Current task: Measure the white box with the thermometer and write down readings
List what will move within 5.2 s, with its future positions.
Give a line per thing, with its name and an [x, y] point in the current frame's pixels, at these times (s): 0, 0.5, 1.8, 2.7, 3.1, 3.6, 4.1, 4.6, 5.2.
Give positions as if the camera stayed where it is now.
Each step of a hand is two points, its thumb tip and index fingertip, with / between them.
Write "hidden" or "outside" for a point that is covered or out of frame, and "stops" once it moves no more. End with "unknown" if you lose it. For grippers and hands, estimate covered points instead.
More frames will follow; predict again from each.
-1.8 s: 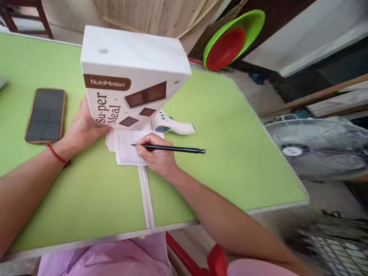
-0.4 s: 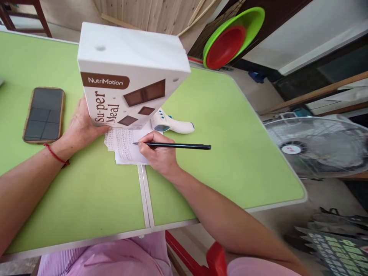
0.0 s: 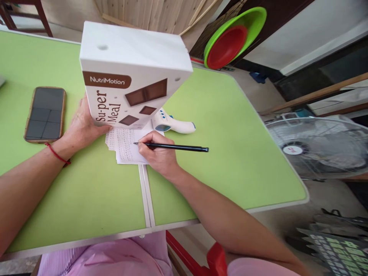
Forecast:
white NutriMotion Super Meal box: [132, 78] [132, 79] [132, 79] [128, 78] [128, 84] [129, 86] stops
black pen: [171, 146] [175, 144] [174, 144] [164, 155] [158, 184] stops
white and blue infrared thermometer: [172, 124] [172, 124] [172, 124] [172, 124] [166, 124] [156, 145] [143, 146] [143, 147] [159, 140]
left hand: [111, 127]/[105, 102] [110, 127]/[104, 102] [112, 127]/[104, 98] [116, 125]/[106, 104] [119, 121]/[106, 106] [120, 121]/[110, 109] [120, 122]/[110, 112] [119, 123]/[109, 113] [119, 122]/[110, 110]
right hand: [140, 144]/[141, 147] [143, 142]/[145, 146] [143, 144]/[143, 146] [158, 138]/[144, 137] [168, 133]/[168, 116] [146, 162]/[149, 159] [132, 158]/[135, 155] [133, 157]/[136, 157] [150, 154]/[149, 148]

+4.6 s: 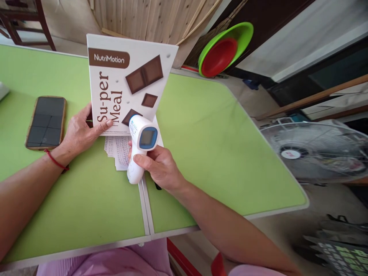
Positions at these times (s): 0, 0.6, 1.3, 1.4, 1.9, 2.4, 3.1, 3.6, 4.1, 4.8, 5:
white NutriMotion Super Meal box: [128, 84] [128, 85] [127, 79] [127, 79] [126, 79] [127, 78] [133, 77] [128, 76] stops
black pen: [158, 186] [158, 186] [158, 186] [158, 186] [179, 150] [183, 140] [180, 130] [180, 143] [174, 148] stops
white and blue infrared thermometer: [141, 146] [157, 138] [163, 126] [165, 125] [171, 123] stops
left hand: [117, 121]/[107, 114] [117, 121]/[108, 110] [112, 118]/[104, 105] [112, 119]/[104, 104] [110, 133]/[103, 99] [109, 134]/[103, 97] [114, 127]/[102, 98] [114, 126]/[101, 102] [116, 126]/[103, 102] stops
right hand: [131, 157]/[134, 157] [149, 152]/[147, 147] [168, 133]/[161, 119] [170, 131]/[165, 122] [171, 138]/[158, 134] [157, 137]/[146, 134] [148, 141]/[149, 141] [143, 144]/[144, 144] [141, 145]/[144, 149] stops

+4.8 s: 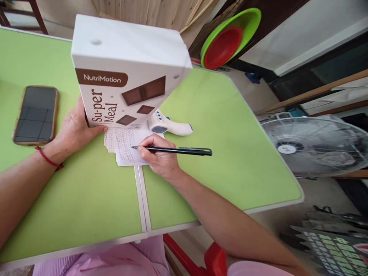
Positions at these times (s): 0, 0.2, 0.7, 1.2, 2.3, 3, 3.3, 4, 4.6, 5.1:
black pen: [172, 150] [173, 149] [173, 149] [174, 149] [177, 148] [176, 148] [177, 147] [177, 147] [181, 166] [188, 153]
left hand: [116, 128]/[100, 99] [114, 128]/[99, 100] [115, 127]/[99, 99] [115, 125]/[99, 98] [113, 126]/[99, 99] [115, 125]/[99, 99] [114, 126]/[100, 102] [108, 127]/[101, 106] stops
right hand: [139, 148]/[143, 151] [140, 146]/[143, 150] [141, 147]/[144, 151] [143, 146]/[145, 151] [145, 146]/[147, 150] [144, 146]/[146, 150] [145, 145]/[147, 149] [144, 144]/[147, 148] [155, 143]/[150, 143] [170, 136]/[175, 128]

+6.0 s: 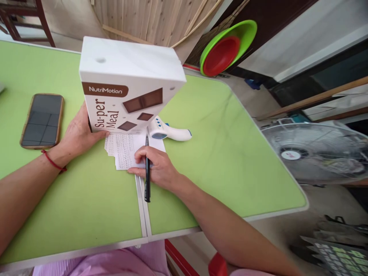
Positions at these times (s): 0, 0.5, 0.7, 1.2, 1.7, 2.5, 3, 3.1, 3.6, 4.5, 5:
white NutriMotion Super Meal box: [129, 86] [130, 86] [130, 85] [128, 82] [127, 96] [126, 90] [128, 90] [126, 90] [130, 92] [129, 85] [129, 85]
black pen: [148, 166] [152, 163] [154, 166] [149, 188] [149, 188] [149, 188] [149, 188] [149, 188] [149, 188] [149, 188] [215, 163]
white and blue infrared thermometer: [169, 131] [169, 131] [169, 131] [162, 127] [196, 120] [143, 144] [141, 146] [140, 146] [163, 141] [170, 134] [170, 134]
left hand: [106, 133]/[103, 114] [109, 133]/[104, 111] [111, 132]/[104, 109] [114, 131]/[104, 111] [113, 132]/[104, 114] [114, 125]/[106, 114] [111, 127]/[106, 112] [111, 127]/[106, 111] [113, 129]/[108, 113] [116, 131]/[107, 111] [118, 139]/[104, 107]
right hand: [128, 169]/[138, 164] [142, 155]/[141, 150] [152, 156]/[140, 152] [165, 140]/[157, 127] [171, 137]/[177, 124] [136, 155]/[135, 154] [134, 156]/[133, 156] [134, 157]/[132, 155] [150, 160]/[148, 152] [160, 147]/[148, 146] [159, 156]/[164, 157]

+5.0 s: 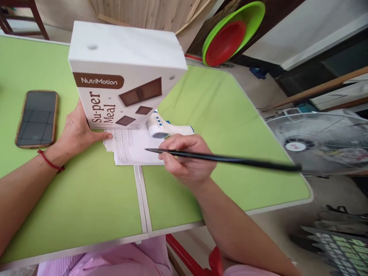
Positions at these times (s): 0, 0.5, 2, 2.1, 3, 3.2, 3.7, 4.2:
black pen: [216, 158] [174, 155] stops
right hand: [157, 152]/[162, 153] [143, 149]/[145, 151] [142, 149]/[145, 155] [143, 149]/[145, 155] [145, 147]/[147, 154] stops

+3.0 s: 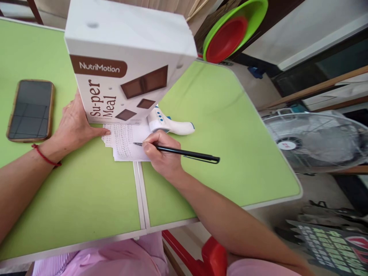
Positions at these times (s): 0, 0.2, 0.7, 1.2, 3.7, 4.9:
white NutriMotion Super Meal box: [127, 64] [128, 64] [127, 64] [128, 64] [120, 63] [135, 83]
black pen: [177, 151] [178, 151] [177, 151] [175, 151] [154, 158] [154, 158]
white and blue infrared thermometer: [170, 124] [170, 124] [170, 124] [170, 124] [170, 124] [149, 146]
left hand: [107, 132]/[98, 94] [107, 132]/[98, 93] [111, 130]/[99, 93] [112, 130]/[100, 98] [112, 120]/[98, 101] [116, 123]/[104, 102]
right hand: [145, 143]/[147, 150] [147, 142]/[148, 149] [146, 144]/[149, 150] [145, 143]/[147, 149] [207, 155]/[209, 147] [137, 157]/[135, 157]

